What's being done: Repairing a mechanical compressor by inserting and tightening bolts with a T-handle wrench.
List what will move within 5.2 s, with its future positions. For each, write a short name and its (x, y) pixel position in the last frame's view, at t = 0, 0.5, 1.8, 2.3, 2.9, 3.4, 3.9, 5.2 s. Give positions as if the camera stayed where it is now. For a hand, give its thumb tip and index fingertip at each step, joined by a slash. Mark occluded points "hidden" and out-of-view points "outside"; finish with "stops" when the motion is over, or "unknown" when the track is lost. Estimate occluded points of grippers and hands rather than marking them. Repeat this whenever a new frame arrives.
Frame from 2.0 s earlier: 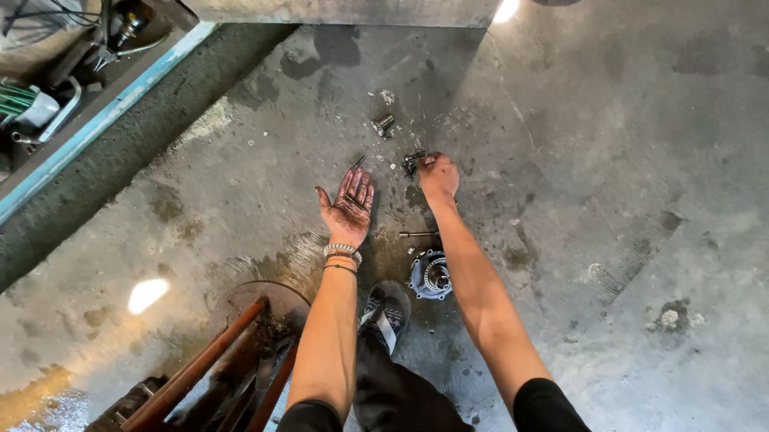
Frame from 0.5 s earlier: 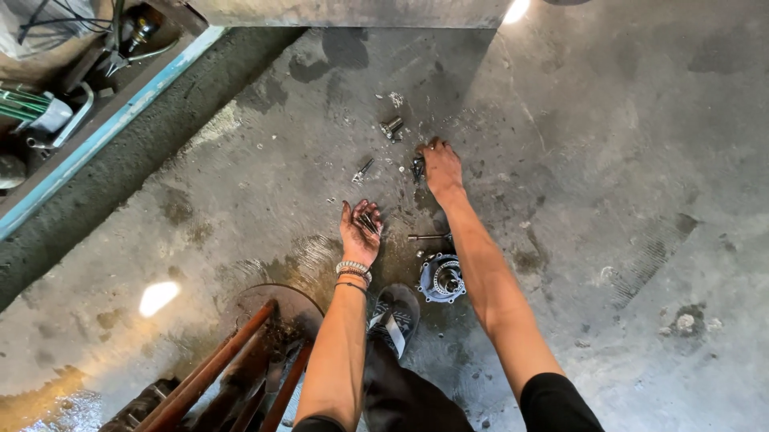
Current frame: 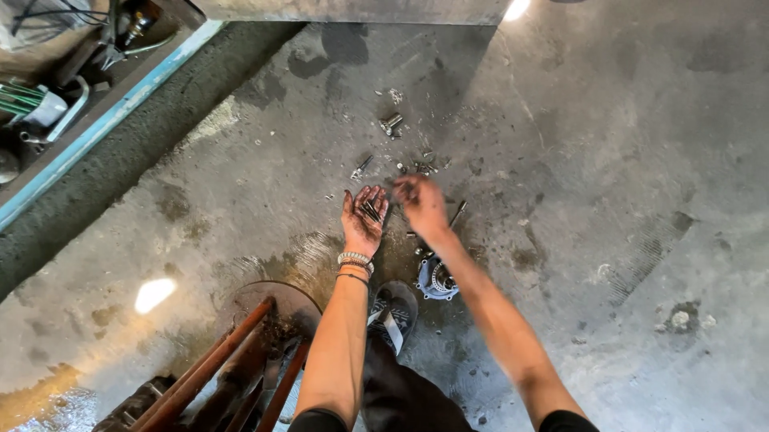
bunch of long dark bolts: (370, 211) (365, 214) (365, 214) (363, 214) (363, 216) (361, 220) (356, 218) (357, 230)
left hand: (345, 190)/(365, 188) (340, 190)/(359, 191) (342, 189)/(360, 194) (340, 191)/(358, 195) (343, 190)/(358, 197) (338, 196)/(353, 204) (338, 200)/(355, 203) (353, 207)/(351, 229)
right hand: (396, 192)/(393, 184) (408, 188)/(411, 189) (406, 190)/(415, 187) (402, 180)/(413, 175) (370, 202)/(373, 204) (383, 170)/(371, 162) (360, 211)/(365, 197) (450, 217)/(455, 212)

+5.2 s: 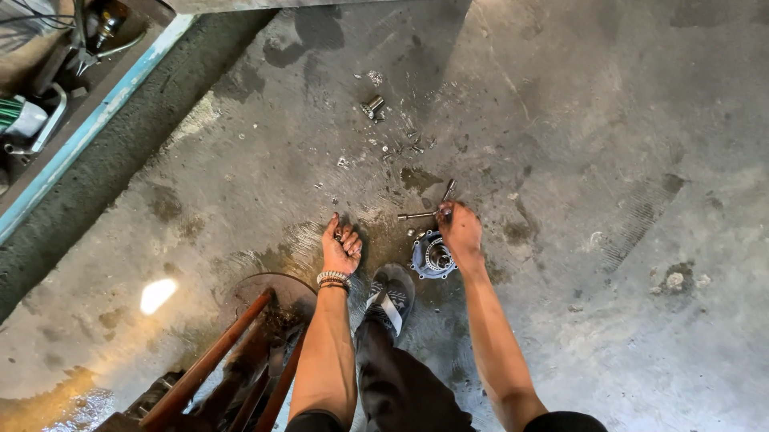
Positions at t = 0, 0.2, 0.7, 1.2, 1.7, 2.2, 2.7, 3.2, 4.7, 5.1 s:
Y-shaped socket wrench: (439, 212) (438, 211) (434, 204) (490, 199) outside outside outside outside outside outside
bunch of long dark bolts: (341, 235) (343, 238) (351, 231) (371, 268) outside outside outside outside outside outside
left hand: (335, 212)/(335, 234) (335, 212)/(336, 236) (346, 205)/(346, 229) (363, 229)/(369, 262) outside outside outside outside outside outside
right hand: (435, 213)/(440, 207) (450, 207)/(458, 202) (439, 215)/(445, 210) (483, 201)/(486, 204) outside outside outside outside outside outside

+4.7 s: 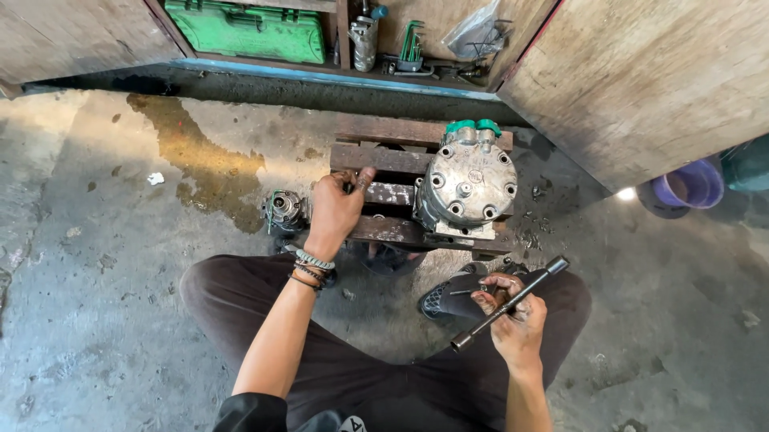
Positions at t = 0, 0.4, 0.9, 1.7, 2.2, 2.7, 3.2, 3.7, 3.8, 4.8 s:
bunch of long dark bolts: (348, 186) (368, 148) (362, 155) (351, 166) (329, 185) (329, 192) (344, 177) (391, 158) (386, 161) (346, 178)
long dark bolt: (466, 292) (467, 295) (475, 298) (469, 301) (467, 301) (469, 305) (471, 306) (471, 308) (470, 308) (462, 308)
left hand: (372, 171)/(356, 202) (380, 136)/(368, 151) (401, 189)/(380, 183) (372, 158)/(369, 174) (330, 162)/(334, 157) (346, 175)/(343, 210) (364, 170)/(354, 179) (410, 155)/(387, 160) (411, 172)/(390, 169) (364, 166)/(362, 185)
right hand: (478, 299)/(487, 282) (476, 299)/(482, 285) (484, 303)/(488, 290) (479, 305)/(484, 300) (480, 305)/(490, 314) (482, 309)/(486, 299) (485, 311)/(491, 299) (485, 306)/(481, 301) (482, 306)/(479, 301) (474, 309)/(474, 300)

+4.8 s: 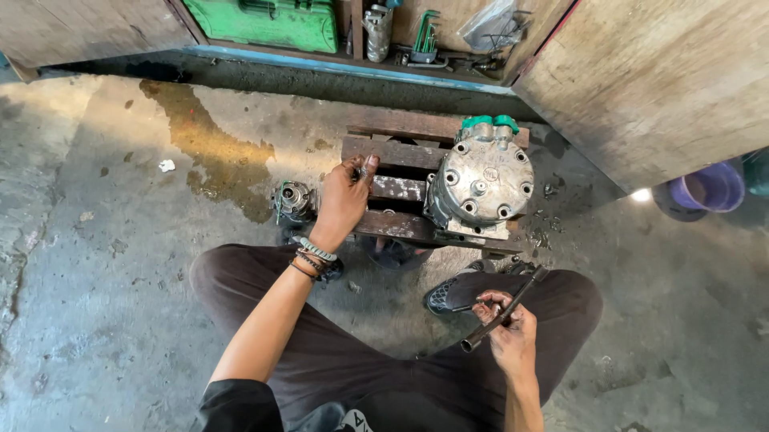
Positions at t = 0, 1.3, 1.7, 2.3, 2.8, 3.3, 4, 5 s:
Y-shaped socket wrench: (507, 311) (496, 311) (493, 309) (490, 309) (484, 311) (481, 310) stops
bunch of long dark bolts: (357, 172) hidden hidden (414, 154) (408, 157) (408, 157) (402, 149) (397, 145)
long dark bolt: (470, 307) (465, 311) (459, 309) (452, 310) (448, 310) stops
left hand: (376, 161)/(373, 179) (405, 154)/(416, 139) (416, 155)/(420, 146) (412, 163)/(419, 140) (404, 163)/(411, 150) (409, 155)/(411, 150) (395, 152)/(392, 134) (390, 151)/(380, 135)
right hand: (482, 308)/(483, 300) (467, 310)/(471, 298) (463, 308)/(466, 299) (460, 309)/(463, 299) (456, 309)/(459, 299) stops

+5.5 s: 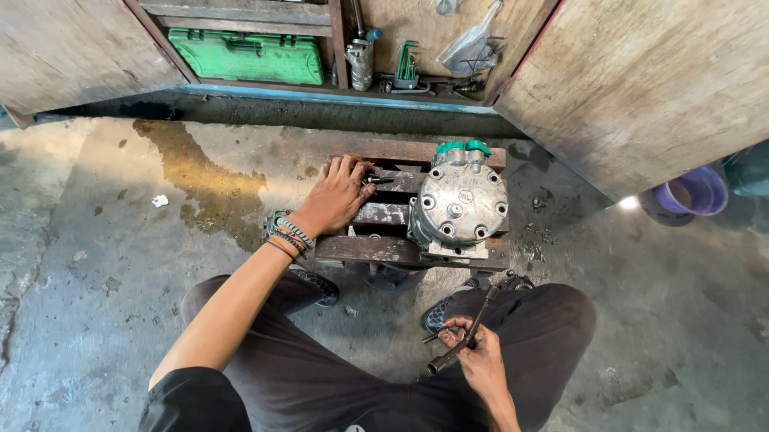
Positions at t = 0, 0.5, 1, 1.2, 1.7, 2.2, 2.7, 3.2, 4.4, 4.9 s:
Y-shaped socket wrench: (470, 334) (467, 334) (466, 335) (466, 334) (469, 336) (492, 330) (538, 321) (548, 237) (541, 237) (515, 239)
long dark bolt: (435, 337) (433, 337) (433, 337) (433, 337) (434, 336) (460, 328) (495, 314) (499, 231) (493, 233) (482, 233)
left hand: (373, 185)/(366, 167) (370, 181)/(371, 166) (364, 182)/(364, 161) (361, 176)/(367, 164) (334, 172)/(348, 162) (319, 187)/(325, 176) (332, 239)/(331, 225) (401, 258)/(403, 243) (356, 223)/(361, 211) (447, 243)/(447, 234)
right hand: (444, 336)/(444, 325) (440, 334)/(441, 325) (440, 336)/(441, 326) (441, 336)/(442, 325) (443, 335)/(445, 325) (464, 329)/(467, 316) (518, 333)/(515, 301) (506, 238)/(510, 223) (521, 235)/(519, 228) (507, 243)/(506, 234)

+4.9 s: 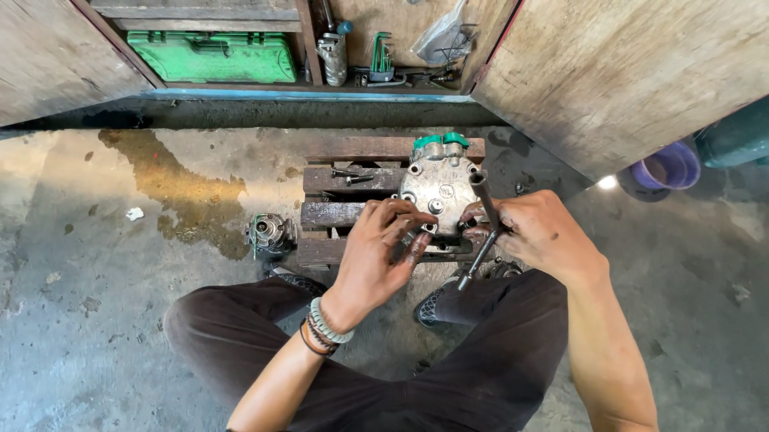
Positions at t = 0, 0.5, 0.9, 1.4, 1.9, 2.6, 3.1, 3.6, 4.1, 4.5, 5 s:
Y-shaped socket wrench: (496, 228) (498, 230) (489, 226) (492, 232) (489, 219) (526, 233) (498, 231) (496, 230) (492, 226) (486, 223) (514, 233)
left hand: (430, 237)/(430, 228) (448, 238)/(447, 226) (448, 237)/(454, 214) (434, 237)/(437, 219) (377, 221)/(378, 204) (335, 176)/(336, 163) (334, 174)/(336, 162) stops
right hand: (488, 233)/(487, 224) (489, 239)/(492, 232) (479, 233)/(475, 210) (491, 243)/(486, 223) (467, 234)/(484, 219) (496, 239)/(502, 206) (471, 225)/(470, 210) (469, 229)/(464, 211) (456, 229)/(457, 206) (457, 229)/(465, 211) (469, 240)/(480, 204)

